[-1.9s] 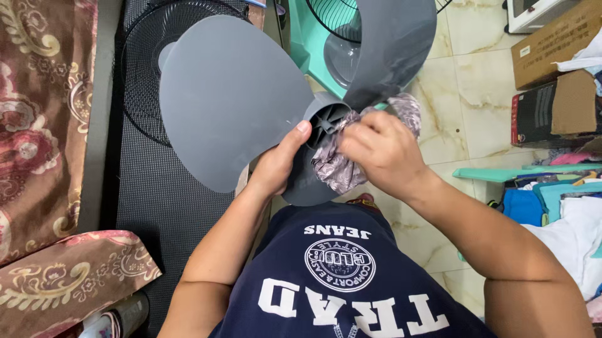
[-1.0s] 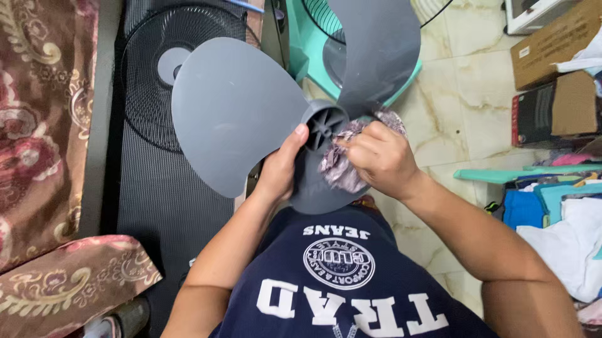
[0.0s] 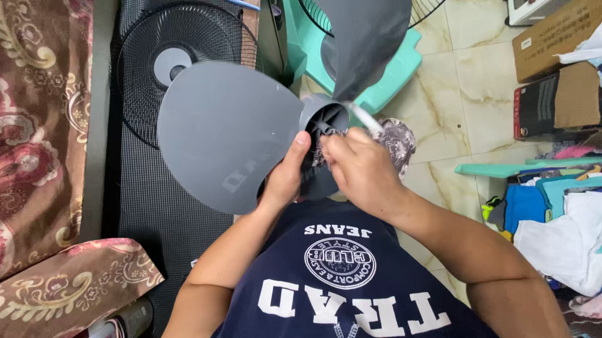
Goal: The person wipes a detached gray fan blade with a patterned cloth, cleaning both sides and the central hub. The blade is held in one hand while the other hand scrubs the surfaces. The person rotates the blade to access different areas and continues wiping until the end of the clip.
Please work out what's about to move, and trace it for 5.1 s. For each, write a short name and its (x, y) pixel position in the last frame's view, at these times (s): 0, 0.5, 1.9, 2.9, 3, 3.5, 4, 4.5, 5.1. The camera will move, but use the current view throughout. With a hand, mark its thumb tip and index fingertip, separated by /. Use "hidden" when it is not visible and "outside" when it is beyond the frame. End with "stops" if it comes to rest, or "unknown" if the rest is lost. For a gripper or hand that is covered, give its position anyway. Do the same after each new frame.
gray three-bladed fan propeller: (325, 123) (314, 118) (310, 111) (333, 82) (336, 85) (341, 95) (321, 91) (305, 77) (310, 62)
purple patterned cloth: (390, 143) (362, 147) (357, 114) (418, 82) (421, 67) (377, 31) (350, 79) (344, 72) (341, 92)
left hand: (300, 136)/(314, 138) (288, 132)/(306, 128) (285, 114)/(309, 104) (335, 157)/(336, 129) (312, 106)/(296, 77) (333, 87)/(329, 89) (310, 89)/(314, 110) (292, 81)/(301, 92) (296, 72)/(305, 77)
right hand: (334, 159)/(327, 149) (323, 150)/(320, 145) (322, 149)/(330, 119) (346, 73)/(348, 64) (347, 75)/(347, 64) (368, 52)/(375, 40) (334, 113)/(325, 83) (317, 87)/(306, 49) (317, 85)/(320, 58)

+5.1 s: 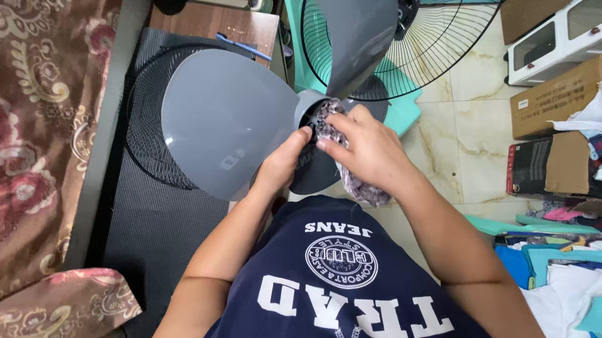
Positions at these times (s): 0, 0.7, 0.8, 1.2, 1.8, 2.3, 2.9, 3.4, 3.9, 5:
gray three-bladed fan propeller: (319, 120) (315, 124) (314, 122) (325, 129) (322, 117) (311, 110) (310, 112) (305, 117) (305, 115) (312, 124)
purple patterned cloth: (346, 155) (342, 151) (339, 148) (340, 156) (340, 135) (336, 127) (342, 123) (340, 134) (328, 147) (320, 165)
left hand: (304, 129)/(312, 133) (302, 129)/(310, 134) (300, 128)/(307, 133) (312, 138)/(313, 141) (310, 125)/(321, 135) (296, 113)/(306, 112) (292, 115)/(306, 110) (286, 119)/(300, 111) (279, 117)/(292, 118) (283, 118)/(301, 101)
right hand: (324, 147)/(329, 121) (323, 137)/(331, 127) (322, 135)/(333, 127) (322, 153)/(339, 143) (319, 157)/(327, 135) (322, 137)/(324, 125) (317, 149)/(323, 131) (319, 147)/(319, 132) (294, 154)/(303, 144) (299, 157)/(310, 144)

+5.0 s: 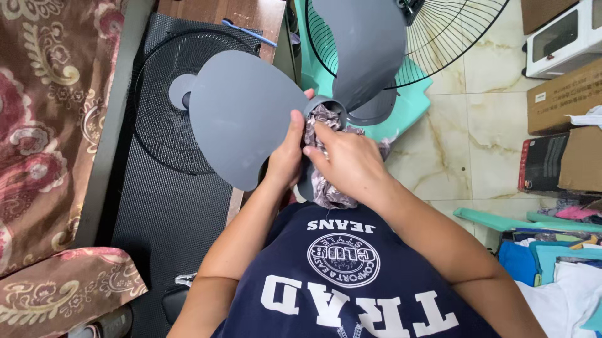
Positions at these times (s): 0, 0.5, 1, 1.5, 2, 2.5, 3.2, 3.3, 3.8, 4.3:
gray three-bladed fan propeller: (323, 117) (306, 116) (300, 129) (276, 134) (224, 117) (203, 85) (212, 69) (211, 68) (233, 112) (237, 127)
purple patterned cloth: (329, 160) (321, 153) (316, 171) (302, 173) (305, 132) (267, 77) (284, 67) stops
blue toothbrush: (250, 33) (250, 33) (250, 33) (250, 33) (250, 33) (250, 33) outside outside (168, 91) (185, 164)
left hand: (294, 111)/(312, 94) (272, 112)/(290, 91) (275, 122)/(288, 107) (247, 131)/(260, 114) (188, 118)/(211, 105) (169, 80)/(190, 78) (186, 65)/(200, 62) (185, 65)/(198, 60) (215, 110)/(217, 99) (215, 130)/(224, 118)
right hand: (309, 151)/(320, 137) (300, 147)/(304, 131) (294, 158)/(291, 140) (279, 157)/(277, 151) (307, 87)/(308, 85) (258, 49)/(256, 45) (299, 25)/(296, 20) (298, 35)/(292, 26) (276, 119)/(258, 110) (281, 149)/(271, 141)

